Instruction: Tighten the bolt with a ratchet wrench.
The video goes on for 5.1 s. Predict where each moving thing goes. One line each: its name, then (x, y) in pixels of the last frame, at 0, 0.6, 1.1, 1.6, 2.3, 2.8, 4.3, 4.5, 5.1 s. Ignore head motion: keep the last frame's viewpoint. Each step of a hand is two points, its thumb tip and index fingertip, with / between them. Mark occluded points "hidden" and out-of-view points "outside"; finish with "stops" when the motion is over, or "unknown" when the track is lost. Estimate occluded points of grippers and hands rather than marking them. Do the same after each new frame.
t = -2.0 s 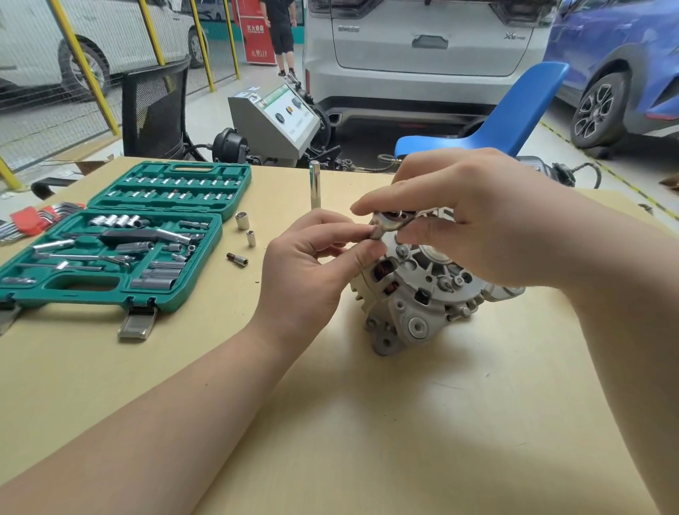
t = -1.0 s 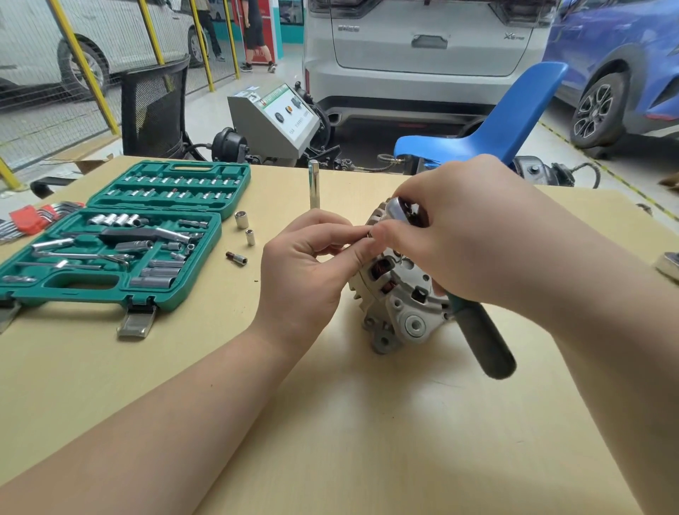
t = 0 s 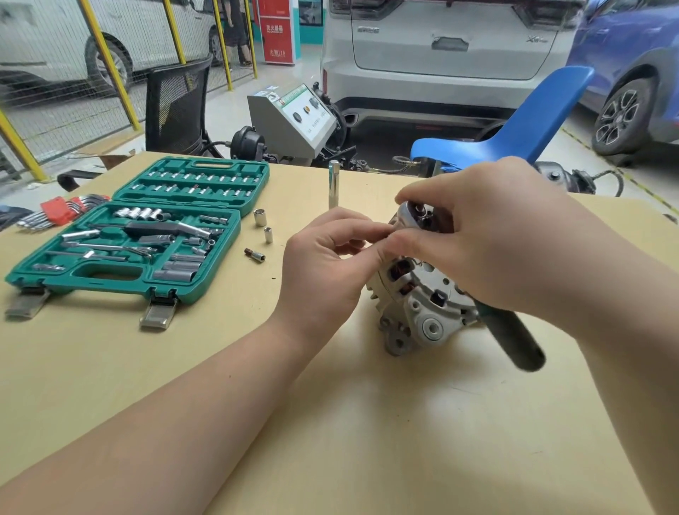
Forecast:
ratchet wrench with green-black handle: (470, 289) (468, 260) (447, 237) (341, 295) (275, 331) (279, 329) (367, 283) (365, 286) (367, 279)
small chrome socket: hidden (375, 222) (330, 209) (285, 240) (238, 272) stops
small chrome socket: (268, 235) (268, 235) (268, 235) (268, 235) (268, 235) hidden (274, 233) (277, 234) (293, 232)
left hand: (398, 239)/(394, 230) (385, 229)/(387, 215) (330, 221)/(330, 208) (241, 243)/(240, 236) (254, 209)/(253, 209) (282, 227)/(287, 222) (283, 220)/(301, 237) (279, 222)/(302, 236) (299, 235)/(323, 215)
right hand: (386, 230)/(410, 228) (400, 191)/(368, 185) (404, 142)/(368, 134) (303, 366)/(254, 332) (308, 350)/(270, 320) (306, 347)/(273, 319) (321, 212)/(338, 221) (322, 215)/(339, 225) (329, 209)/(343, 222)

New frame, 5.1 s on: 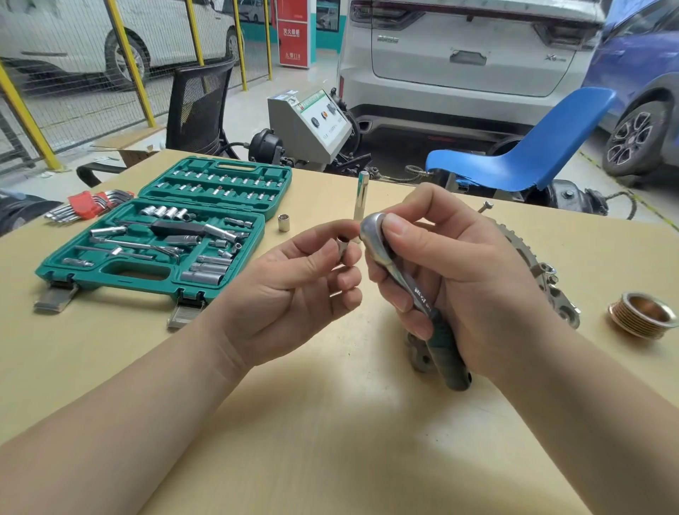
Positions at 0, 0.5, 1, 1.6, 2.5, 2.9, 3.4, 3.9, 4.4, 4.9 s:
ratchet wrench with green-black handle: (420, 302) (417, 303) (411, 307) (408, 303) (466, 229) (462, 233) (454, 231) (466, 233) (491, 321) (457, 236)
small chrome socket: (341, 247) (335, 240) (344, 250) (348, 244) (445, 248) (441, 251) hidden hidden hidden hidden
left hand: (340, 249)/(366, 230) (329, 251)/(336, 235) (337, 248)/(351, 243) (347, 252)/(352, 244) (431, 268)/(436, 249) (429, 266)/(426, 249) (437, 248)/(434, 236) (428, 251)/(428, 242) (422, 254)/(423, 243) (423, 251)/(429, 238)
right hand: (384, 229)/(399, 242) (383, 231)/(398, 242) (373, 239)/(389, 249) (372, 227)/(373, 249) (453, 241)/(443, 233) (443, 245)/(438, 230) (426, 242)/(440, 241) (434, 242)/(427, 234) (419, 242)/(449, 244) (423, 245)/(435, 239)

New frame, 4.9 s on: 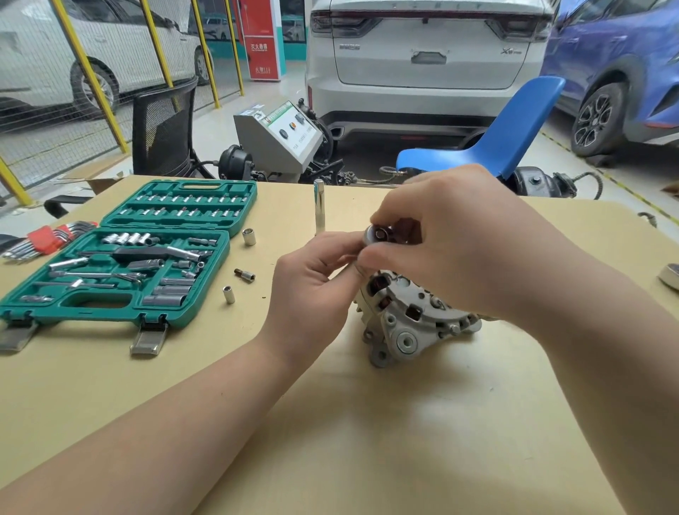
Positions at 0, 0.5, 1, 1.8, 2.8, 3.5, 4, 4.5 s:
ratchet wrench with green-black handle: (390, 235) (396, 234) (400, 235) (383, 236) (385, 228) (384, 230) (375, 227) (383, 224)
right hand: (358, 247)/(373, 239) (363, 242)/(366, 234) (366, 243)/(354, 232) (361, 236)/(394, 235) (369, 225)/(381, 227) (361, 234)/(376, 229) (350, 228)/(391, 235) (367, 218)/(383, 222)

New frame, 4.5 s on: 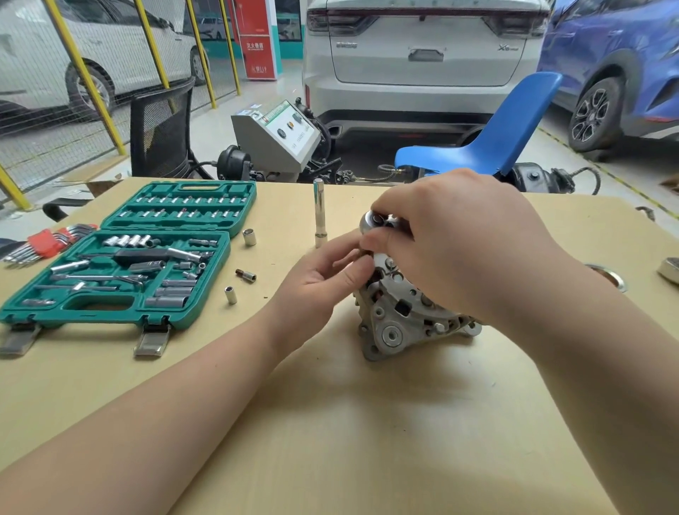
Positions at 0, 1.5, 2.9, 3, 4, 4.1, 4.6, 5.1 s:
ratchet wrench with green-black handle: (384, 222) (460, 310) (449, 315) (459, 303) (402, 237) (404, 235) (405, 233) (469, 286)
silver car alternator: (416, 296) (453, 304) (441, 309) stops
left hand: (365, 256)/(384, 242) (389, 243)/(399, 243) (387, 254)/(399, 243) (386, 254)/(400, 239) (390, 252)/(402, 238) (389, 248)/(402, 239) (384, 249)/(396, 241) (388, 253)/(398, 246)
right hand: (368, 216)/(384, 220) (377, 243)/(437, 246) (379, 242)/(427, 244) (375, 245)/(419, 244) (379, 248)/(407, 239) (387, 241)/(390, 230) (380, 249)/(402, 235) (375, 245)/(416, 239)

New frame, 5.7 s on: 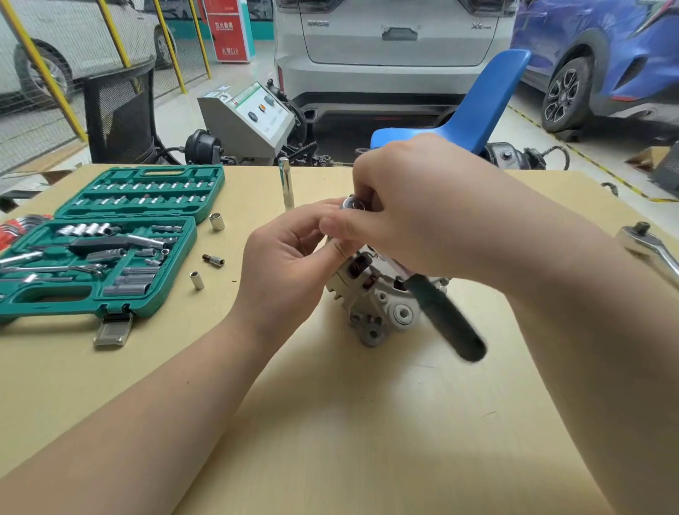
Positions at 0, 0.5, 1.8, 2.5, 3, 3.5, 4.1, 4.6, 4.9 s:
ratchet wrench with green-black handle: (414, 279) (420, 273) (428, 243) (447, 227) (444, 229) (442, 234) (377, 207) (371, 208) (404, 289)
small chrome socket: hidden hidden (345, 228) (357, 199) hidden hidden (349, 230) (343, 231) hidden
left hand: (349, 236)/(354, 218) (352, 236)/(354, 219) (346, 239)/(343, 229) (341, 231)/(344, 219) (351, 240)/(345, 220) (339, 235)/(349, 225) (349, 240)/(345, 228) stops
right hand: (320, 218)/(376, 218) (321, 220)/(372, 217) (341, 231)/(332, 207) (353, 174)/(353, 183) (348, 184)/(346, 178) (344, 193)/(342, 178) (349, 239)/(337, 206) (348, 231)/(332, 203) (318, 215)/(364, 224)

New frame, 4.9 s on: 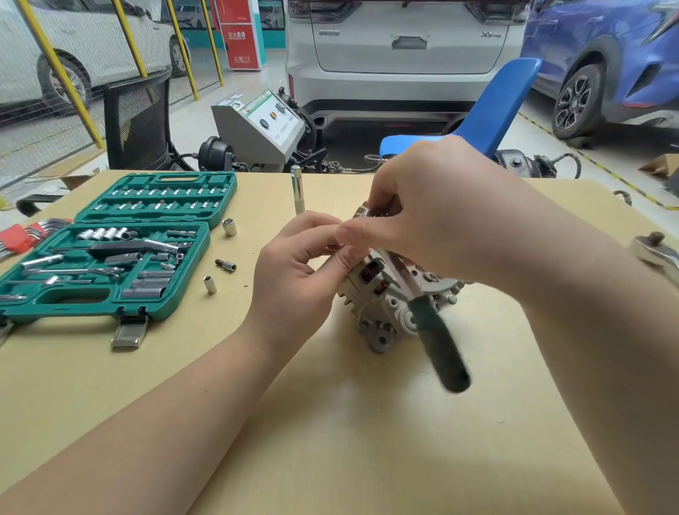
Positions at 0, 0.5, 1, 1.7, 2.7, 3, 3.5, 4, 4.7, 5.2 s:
ratchet wrench with green-black handle: (415, 297) (364, 297) (365, 295) (434, 251) (375, 302) (426, 288) (436, 273) (330, 308) (381, 308) (435, 278)
left hand: (354, 243)/(359, 239) (354, 240)/(353, 207) (326, 221)/(331, 210) (361, 247)/(356, 235) (352, 233)/(365, 234) (355, 236)/(362, 230) (357, 236)/(358, 235) (356, 253)/(358, 220) (354, 240)/(362, 223) (361, 230)/(357, 220)
right hand: (331, 224)/(375, 233) (346, 237)/(354, 205) (328, 221)/(319, 197) (377, 220)/(346, 219) (342, 222)/(366, 221) (349, 235)/(346, 209) (358, 226)/(347, 208) (322, 224)/(364, 226) (340, 225)/(354, 217) (353, 221)/(334, 211)

